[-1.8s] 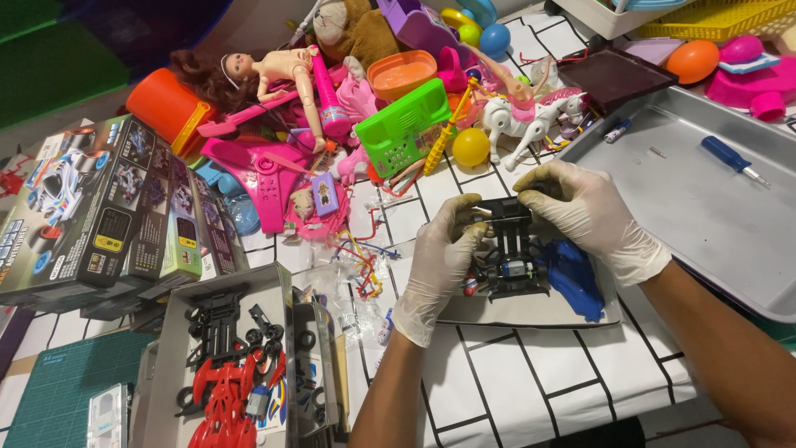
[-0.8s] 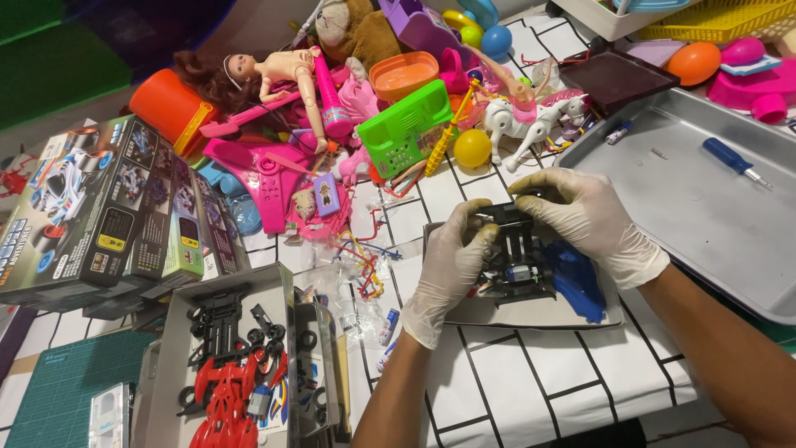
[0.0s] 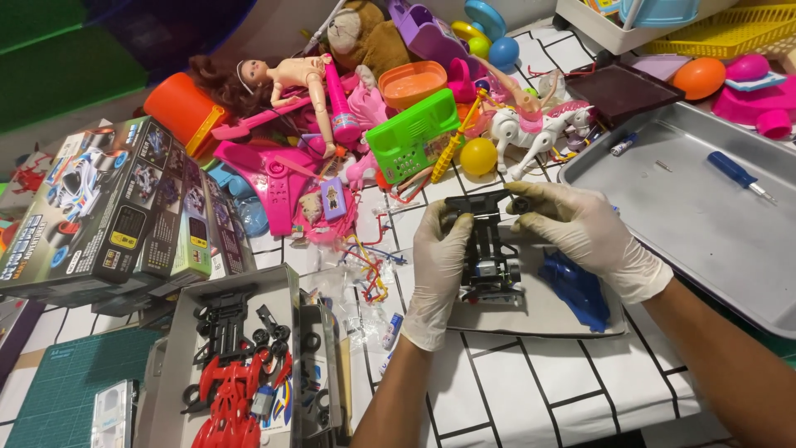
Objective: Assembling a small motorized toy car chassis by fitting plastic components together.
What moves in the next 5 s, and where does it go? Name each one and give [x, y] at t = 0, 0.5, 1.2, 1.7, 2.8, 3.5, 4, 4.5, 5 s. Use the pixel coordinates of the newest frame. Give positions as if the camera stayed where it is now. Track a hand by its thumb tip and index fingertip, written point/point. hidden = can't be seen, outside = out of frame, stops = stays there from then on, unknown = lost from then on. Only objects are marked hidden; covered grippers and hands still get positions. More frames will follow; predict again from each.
black toy car chassis: [485, 246] [491, 247] [490, 247] [493, 247] [497, 252] [495, 249] [504, 255] [511, 246] [528, 234]
left hand: [470, 216]/[461, 200] [472, 214]/[470, 204] [467, 217]/[465, 205] [473, 220]/[471, 211] [471, 228]/[472, 216] [492, 217]/[468, 204] [509, 222]/[489, 205] [491, 224]/[483, 206] [546, 274]/[506, 203]
right hand: [518, 216]/[512, 185] [507, 234]/[507, 206] [512, 231]/[516, 205] [506, 226]/[508, 210] [511, 224]/[515, 229] [516, 230]/[513, 223] [508, 278]/[492, 191] [510, 276]/[501, 179] [516, 259]/[509, 169]

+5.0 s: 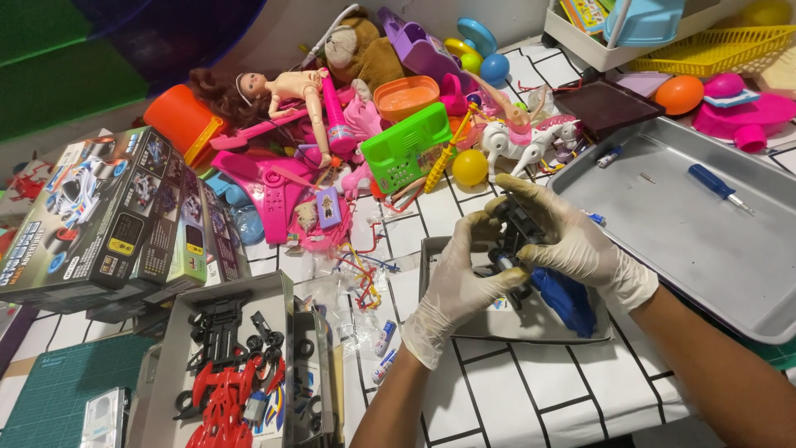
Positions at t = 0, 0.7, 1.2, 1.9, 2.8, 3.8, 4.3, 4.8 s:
black toy car chassis: [516, 243] [511, 237] [511, 234] [492, 249] [490, 246] [397, 218] [390, 218] [397, 219]
left hand: [533, 281]/[495, 213] [529, 280]/[479, 200] [537, 279]/[482, 194] [478, 230]/[464, 202] [480, 230]/[461, 202] [376, 210]/[361, 202] [371, 207]/[359, 203] [382, 205]/[369, 200]
right hand: [504, 267]/[498, 181] [517, 256]/[499, 172] [517, 251]/[501, 172] [509, 210]/[500, 222] [503, 228]/[505, 203] [511, 287]/[510, 271] [464, 294]/[466, 284] [482, 284]/[487, 274]

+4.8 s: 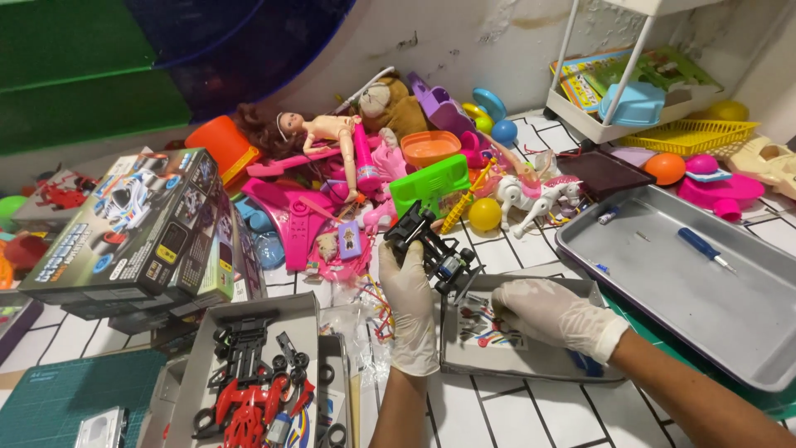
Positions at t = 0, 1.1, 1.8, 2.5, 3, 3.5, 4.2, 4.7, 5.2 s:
black toy car chassis: [432, 250] [418, 249] [420, 255] [450, 260] [453, 262] [452, 261] [453, 261] [456, 265] [486, 303]
left hand: [418, 237]/[407, 231] [407, 241]/[396, 235] [409, 245]/[399, 237] [441, 244]/[433, 233] [444, 247]/[438, 238] [445, 245]/[437, 236] [444, 249]/[436, 239] [448, 250]/[440, 242] [480, 282]/[481, 244]
right hand: [500, 321]/[504, 312] [485, 316]/[491, 308] [516, 316]/[511, 313] [527, 319]/[521, 310] [526, 316]/[519, 308] [522, 319]/[524, 304] [518, 316]/[508, 309] [521, 312]/[508, 313] [528, 292]/[522, 279]

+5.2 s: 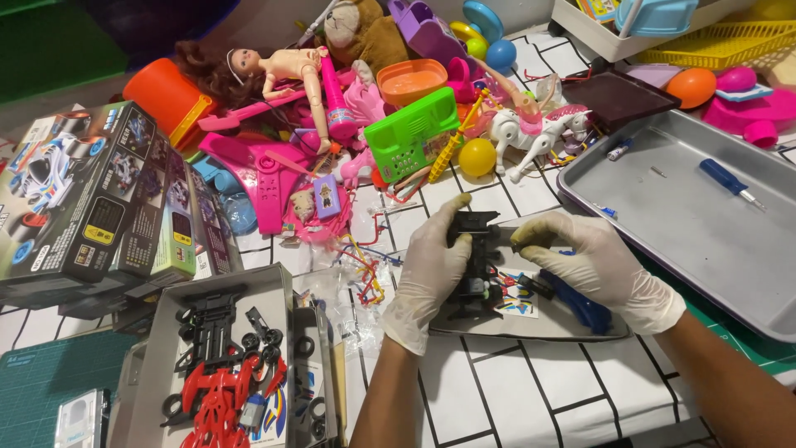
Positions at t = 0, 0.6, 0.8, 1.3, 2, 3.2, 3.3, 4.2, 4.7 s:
black toy car chassis: [473, 264] [487, 292] [487, 292] [487, 292] [487, 292] [469, 272] [469, 272] [494, 250] [485, 246]
left hand: [468, 238]/[468, 194] [512, 253]/[508, 226] [523, 254]/[518, 248] [518, 248]/[511, 247] [514, 247]/[510, 223] [459, 244]/[446, 221] [458, 246]/[444, 224] [481, 233]/[469, 190] [473, 223]/[469, 199]
right hand: [521, 248]/[515, 234] [522, 241]/[522, 222] [518, 243]/[517, 225] [519, 240]/[515, 229] [520, 241]/[519, 230] [527, 270]/[535, 265] [533, 273]/[539, 263] [499, 236]/[501, 212] [512, 220]/[510, 201]

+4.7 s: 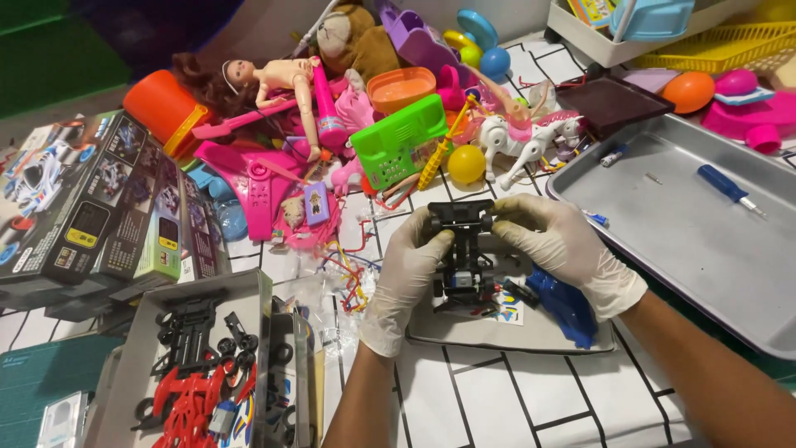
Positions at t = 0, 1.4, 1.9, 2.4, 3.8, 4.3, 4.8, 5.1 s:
black toy car chassis: [464, 255] [443, 237] [477, 259] [476, 257] [497, 259] [493, 261] [485, 266] [484, 262]
left hand: [455, 231]/[452, 207] [430, 216]/[417, 194] [475, 240]/[460, 212] [476, 237]/[462, 214] [480, 235]/[476, 219] [485, 242]/[473, 219] [471, 243]/[455, 217] [470, 240]/[455, 213]
right hand: [495, 228]/[493, 209] [512, 246]/[511, 229] [497, 219]/[488, 212] [498, 222]/[500, 218] [493, 232]/[496, 225] [497, 239]/[491, 237] stops

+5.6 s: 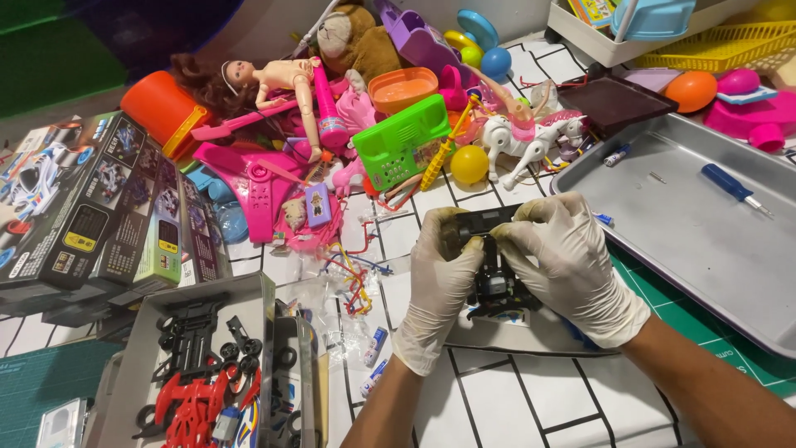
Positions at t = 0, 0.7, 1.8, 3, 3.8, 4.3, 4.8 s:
black toy car chassis: [493, 263] [500, 258] [509, 259] [493, 262] [505, 263] [503, 263] [490, 257]
left hand: [482, 243]/[465, 215] [486, 238]/[471, 215] [491, 250]/[483, 212] [471, 246]/[463, 216] [484, 252]/[481, 225] [483, 249]/[481, 221] [469, 240]/[458, 211]
right hand: [505, 233]/[502, 236] [501, 235]/[519, 188] [499, 237]/[514, 199] [500, 245]/[497, 239] [502, 240]/[519, 189] [495, 238]/[499, 205] [494, 249]/[502, 211]

